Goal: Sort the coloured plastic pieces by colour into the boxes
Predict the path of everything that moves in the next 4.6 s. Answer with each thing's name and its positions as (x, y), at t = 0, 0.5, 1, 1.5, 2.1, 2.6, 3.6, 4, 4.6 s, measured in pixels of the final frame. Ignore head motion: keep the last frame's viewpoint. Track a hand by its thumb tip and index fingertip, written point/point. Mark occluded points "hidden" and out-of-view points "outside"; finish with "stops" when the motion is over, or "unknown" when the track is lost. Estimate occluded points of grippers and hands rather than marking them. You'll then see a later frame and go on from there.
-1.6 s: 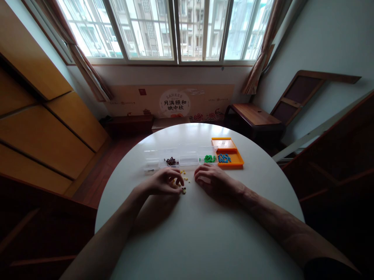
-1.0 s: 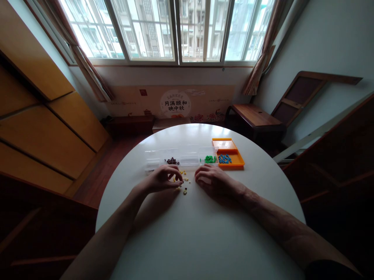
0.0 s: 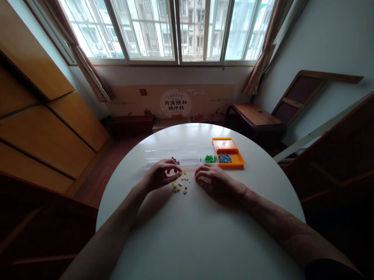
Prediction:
dark purple plastic piece: (186, 188) (187, 188) (186, 177) hidden hidden hidden hidden hidden hidden
left hand: (181, 174)/(182, 173) (187, 191)/(191, 189) (185, 179)/(187, 179) (169, 159)/(169, 158) (176, 186)/(176, 181) (177, 184)/(176, 185) (177, 169)/(176, 169) (179, 161)/(179, 162) (177, 161)/(177, 163)
right hand: (199, 181)/(197, 183) (198, 181)/(197, 183) (199, 181)/(197, 183) (199, 181)/(197, 183) (192, 194)/(185, 191) (192, 194)/(190, 194) (198, 158)/(195, 158) (215, 171)/(214, 172) (219, 177)/(219, 180)

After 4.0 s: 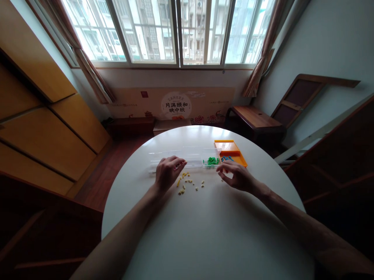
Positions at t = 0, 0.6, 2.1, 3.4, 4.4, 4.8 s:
pale yellow plastic piece: (203, 186) (203, 186) (203, 186) (203, 182) (205, 161) hidden
left hand: (185, 163)/(184, 164) (182, 163)/(183, 165) (188, 176)/(187, 178) (184, 180)/(188, 182) (188, 173)/(188, 174) (185, 159)/(186, 160)
right hand: (220, 173)/(219, 174) (224, 178)/(224, 181) (204, 180)/(205, 183) (205, 182)/(205, 187) (207, 162)/(205, 164) (206, 164)/(205, 167)

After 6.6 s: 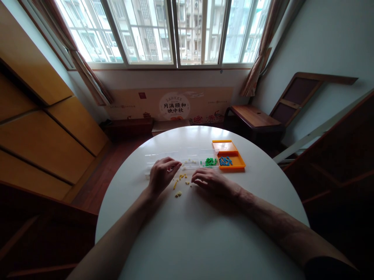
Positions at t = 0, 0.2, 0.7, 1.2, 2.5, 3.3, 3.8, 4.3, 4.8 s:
pale yellow plastic piece: (191, 184) (194, 172) (192, 159) hidden hidden hidden hidden hidden hidden
pale yellow plastic piece: (176, 196) (176, 196) (176, 196) (175, 195) (189, 174) (196, 161) hidden hidden hidden
pale yellow plastic piece: hidden hidden hidden hidden hidden (181, 189) (181, 186) (188, 175) (194, 166)
left hand: (180, 165)/(180, 166) (180, 172)/(179, 175) (178, 190)/(173, 188) (177, 197)/(176, 195) (189, 175)/(189, 179) (180, 196)/(181, 191) (181, 187)/(182, 187) (188, 175)/(187, 177) (185, 178)/(184, 180)
right hand: (195, 182)/(193, 184) (197, 174)/(195, 175) (195, 160)/(192, 161) (194, 166)/(191, 166) (191, 178)/(190, 175) (198, 163)/(196, 162) (196, 169)/(193, 169) (189, 179)/(190, 176) (195, 167)/(195, 168)

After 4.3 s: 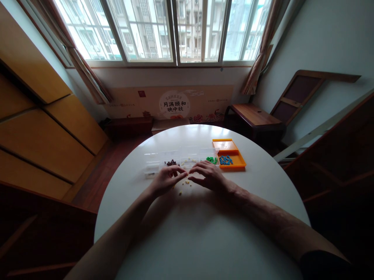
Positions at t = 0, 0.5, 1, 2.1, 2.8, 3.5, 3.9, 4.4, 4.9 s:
pale yellow plastic piece: (188, 174) (193, 165) hidden hidden hidden hidden hidden hidden hidden
pale yellow plastic piece: hidden hidden (183, 182) (189, 175) (197, 159) hidden hidden hidden hidden
pale yellow plastic piece: hidden hidden hidden hidden hidden (187, 181) (187, 176) (187, 174) (195, 162)
left hand: (188, 175)/(187, 177) (185, 178)/(184, 179) (184, 183)/(183, 185) (190, 175)/(189, 177) (181, 169)/(180, 172) (186, 182)/(187, 183) (187, 177)/(186, 179) (186, 176)/(186, 177) (188, 183)/(190, 182)
right hand: (189, 178)/(190, 175) (195, 166)/(195, 167) (198, 166)/(195, 165) (190, 178)/(191, 175) (200, 161)/(196, 159) (193, 180)/(192, 181) (189, 182)/(191, 179) (191, 173)/(192, 174) (197, 165)/(196, 165)

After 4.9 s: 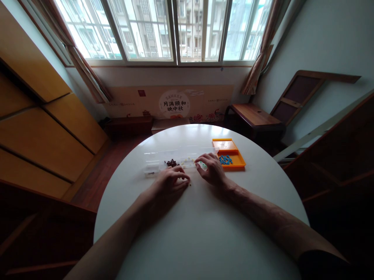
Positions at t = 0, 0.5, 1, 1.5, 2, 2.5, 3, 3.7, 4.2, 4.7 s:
pale yellow plastic piece: (190, 185) (191, 184) (190, 181) (197, 159) hidden hidden hidden hidden hidden hidden
left hand: (188, 182)/(189, 181) (186, 181)/(184, 181) (181, 169)/(181, 171) (182, 167)/(180, 170) (182, 162)/(182, 163) (180, 160)/(181, 161) (172, 177)/(175, 177) (186, 172)/(184, 174) (189, 174)/(189, 176) (176, 175)/(177, 175)
right hand: (197, 164)/(196, 165) (193, 183)/(192, 182) (192, 181)/(191, 183) (198, 160)/(197, 161) (198, 164)/(195, 164) (198, 166)/(195, 165) (196, 168)/(194, 169) (189, 177)/(191, 173) (190, 175)/(190, 174) (198, 161)/(197, 160)

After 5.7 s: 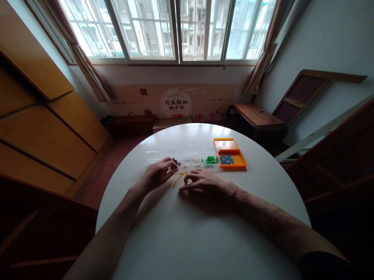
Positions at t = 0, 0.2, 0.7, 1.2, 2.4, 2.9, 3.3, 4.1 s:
pale yellow plastic piece: (180, 191) (184, 191) (194, 163) (195, 161) hidden hidden hidden hidden
pale yellow plastic piece: hidden hidden hidden hidden (180, 175) (187, 169) (192, 167) (198, 159)
left hand: (176, 170)/(176, 172) (176, 170)/(176, 171) (177, 169)/(177, 171) (180, 164)/(179, 165) (180, 174)/(182, 175) (187, 168)/(186, 172) (182, 164)/(186, 169) (175, 178)/(171, 181)
right hand: (189, 191)/(181, 193) (189, 192)/(186, 194) (196, 164)/(194, 165) (199, 162)/(196, 161) (197, 167)/(194, 167) (190, 175)/(191, 173) (193, 166)/(194, 168) (199, 159)/(200, 162)

